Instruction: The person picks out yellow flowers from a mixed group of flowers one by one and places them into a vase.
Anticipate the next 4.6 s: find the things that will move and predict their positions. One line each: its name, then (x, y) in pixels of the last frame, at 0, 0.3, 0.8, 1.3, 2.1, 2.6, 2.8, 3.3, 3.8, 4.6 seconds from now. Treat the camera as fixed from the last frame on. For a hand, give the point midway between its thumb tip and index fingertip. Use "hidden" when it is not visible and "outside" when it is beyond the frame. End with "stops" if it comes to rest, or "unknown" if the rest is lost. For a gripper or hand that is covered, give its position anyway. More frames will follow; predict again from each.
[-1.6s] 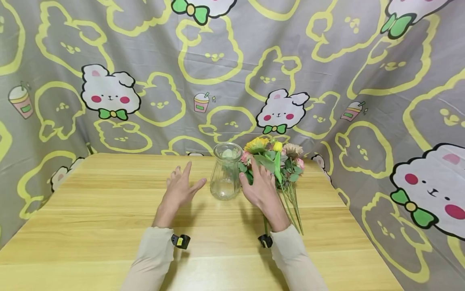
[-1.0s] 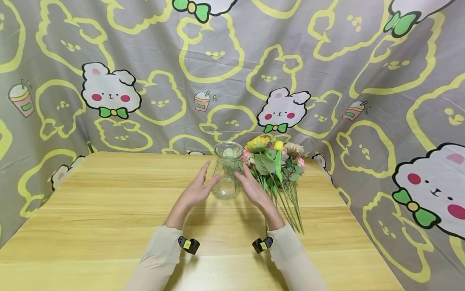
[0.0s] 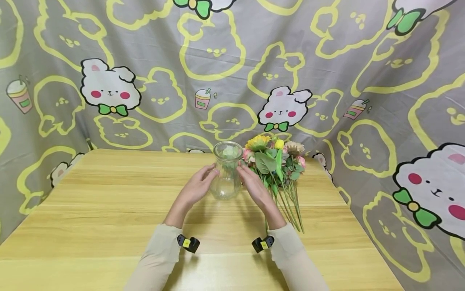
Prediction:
clear glass vase: (227, 172) (226, 175) (225, 179) (225, 182) stops
right hand: (239, 163) (239, 165) (241, 163) (240, 166) (238, 164) (238, 165) (238, 165) (245, 163) (278, 160) (275, 176)

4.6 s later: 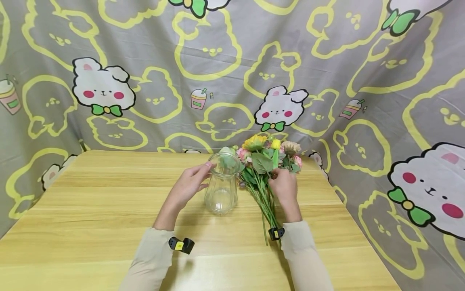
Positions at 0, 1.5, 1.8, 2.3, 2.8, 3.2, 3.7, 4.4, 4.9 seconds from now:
yellow sunflower: (262, 163) (270, 157) (275, 152) (272, 153) (270, 145) (276, 128) (295, 97) (278, 109) (264, 122)
right hand: (272, 176) (273, 166) (276, 162) (271, 163) (269, 155) (273, 139) (286, 109) (268, 119) (255, 131)

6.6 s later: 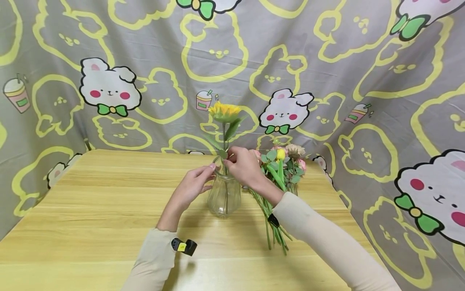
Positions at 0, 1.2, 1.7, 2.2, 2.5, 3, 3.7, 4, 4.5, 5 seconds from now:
right hand: (223, 161) (226, 161) (232, 155) (242, 150) (254, 147) (273, 155) (288, 177) (287, 188) (286, 194) (286, 196)

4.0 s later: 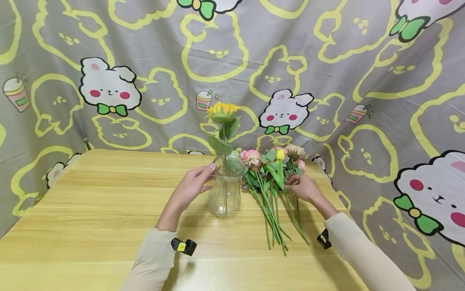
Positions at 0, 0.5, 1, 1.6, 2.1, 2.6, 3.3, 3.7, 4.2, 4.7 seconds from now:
yellow tulip: (281, 179) (281, 179) (282, 180) (282, 172) (279, 173) (277, 172) (276, 159) (277, 148) (286, 135) (289, 124)
right hand: (287, 188) (286, 195) (286, 196) (282, 185) (281, 178) (278, 177) (275, 164) (276, 152) (284, 136) (285, 126)

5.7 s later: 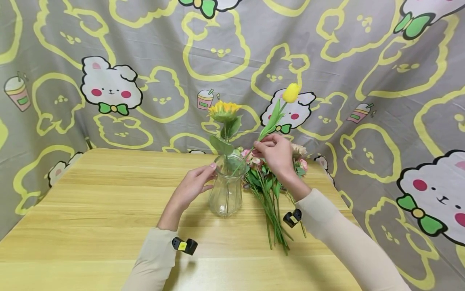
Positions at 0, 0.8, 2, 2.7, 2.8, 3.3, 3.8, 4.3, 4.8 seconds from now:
yellow tulip: (262, 137) (242, 144) (230, 150) stops
right hand: (257, 142) (239, 151) (230, 160) (240, 152) (244, 150) (262, 157) (265, 185) stops

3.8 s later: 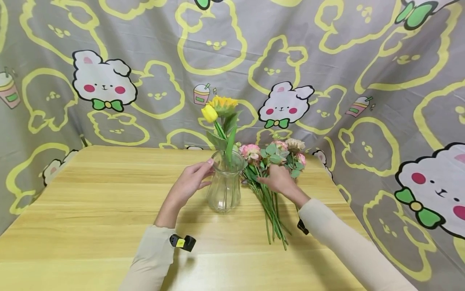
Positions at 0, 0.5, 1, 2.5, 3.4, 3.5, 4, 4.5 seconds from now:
pink flower sprig with leaves: (265, 162) (265, 162) (266, 162) (301, 157) stops
right hand: (263, 182) (263, 184) (265, 184) (296, 182) (295, 183) (293, 181) (274, 182) (272, 184)

